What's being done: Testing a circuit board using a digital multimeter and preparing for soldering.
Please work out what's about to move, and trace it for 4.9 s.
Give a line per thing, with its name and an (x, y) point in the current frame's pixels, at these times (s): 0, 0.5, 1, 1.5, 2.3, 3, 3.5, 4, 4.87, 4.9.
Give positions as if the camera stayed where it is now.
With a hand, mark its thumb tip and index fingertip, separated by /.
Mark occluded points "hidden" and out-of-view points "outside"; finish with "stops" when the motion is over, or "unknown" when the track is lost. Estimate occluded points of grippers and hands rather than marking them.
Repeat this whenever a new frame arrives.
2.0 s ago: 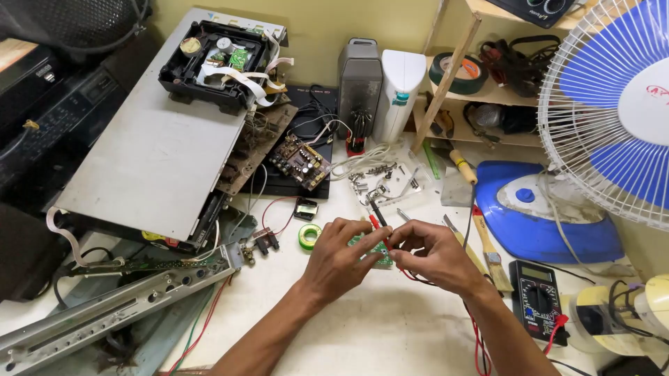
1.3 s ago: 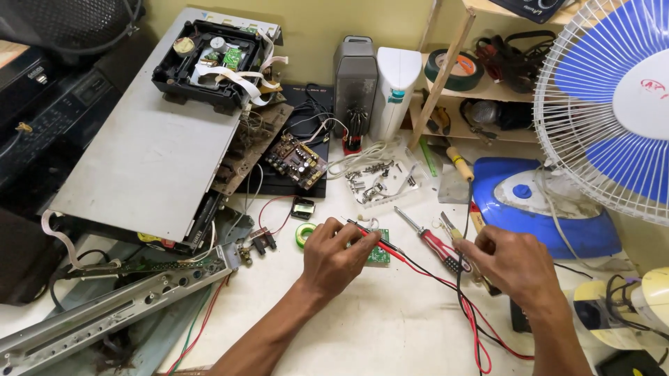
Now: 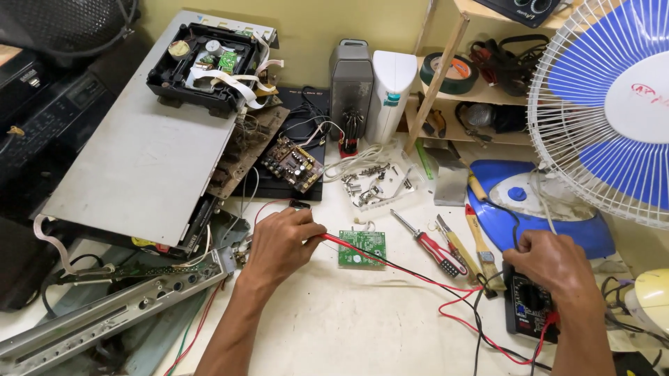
red multimeter probe: (328, 237) (339, 245) (357, 253) (359, 254) (364, 260) (359, 245) (359, 249) (370, 258) (347, 262) (347, 263)
black multimeter probe: (318, 235) (334, 243) (353, 254) (356, 253) (367, 256) (365, 240) (364, 243) (378, 254) (412, 218) (412, 219)
wooden-handled soldering iron: (475, 185) (473, 187) (471, 184) (476, 167) (452, 156) stops
left hand: (324, 234)/(323, 232) (334, 243)/(332, 244) (346, 253)/(349, 250) (349, 253)/(351, 252) (357, 255)/(361, 252) (357, 242)/(361, 237) (356, 244)/(359, 237) (370, 250)/(376, 248) (352, 258)/(358, 248) (351, 259)/(357, 250)
right hand: (514, 258)/(529, 262) (488, 213)/(504, 223) (467, 196)/(473, 177) (481, 183)/(488, 180) (458, 170)/(465, 168) (437, 203)/(438, 192) (455, 275)/(439, 250) (380, 265)/(371, 247) (410, 225)/(419, 220) (410, 226)/(420, 222)

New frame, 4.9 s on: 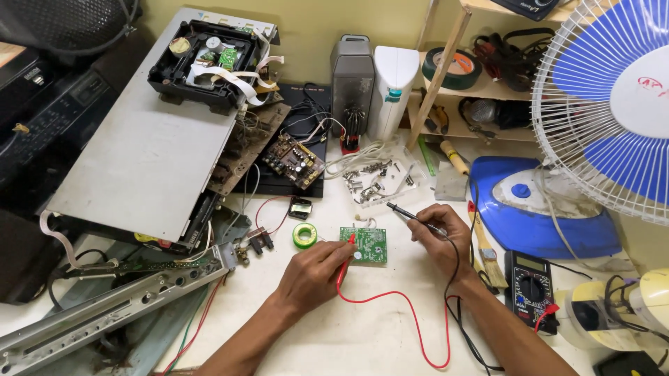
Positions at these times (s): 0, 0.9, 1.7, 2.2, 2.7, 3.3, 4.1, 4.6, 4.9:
red multimeter probe: (346, 261) (367, 268) (337, 245) (327, 238) (325, 236) (326, 234) (325, 233) (318, 234) (316, 235)
black multimeter probe: (412, 217) (357, 250) (410, 223) (402, 229) (407, 234) (402, 229) stops
left hand: (350, 258)/(356, 248) (359, 257)/(357, 262) (342, 247)/(345, 240) (336, 240)/(336, 234) (330, 236)/(334, 230) (329, 235)/(332, 229) (330, 234)/(333, 228) (322, 234)/(325, 230) (322, 234)/(325, 233)
right hand: (410, 224)/(420, 220) (374, 270)/(361, 260) (430, 212)/(417, 216) (403, 230)/(400, 226) (417, 223)/(405, 230) (406, 222)/(399, 226) (400, 223)/(395, 225) stops

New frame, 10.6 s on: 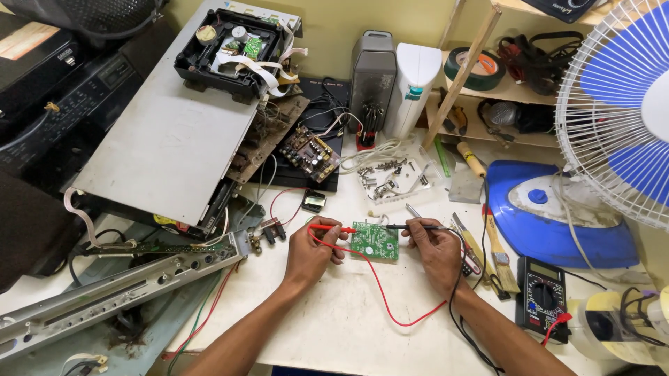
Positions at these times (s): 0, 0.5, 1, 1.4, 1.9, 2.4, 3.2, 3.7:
left hand: (339, 228)/(341, 228) (345, 233)/(348, 233) (347, 236)/(350, 236) (347, 237)/(350, 236) (347, 236)/(350, 236) (348, 238)/(351, 237) (339, 231)/(342, 232) (333, 235)/(336, 233)

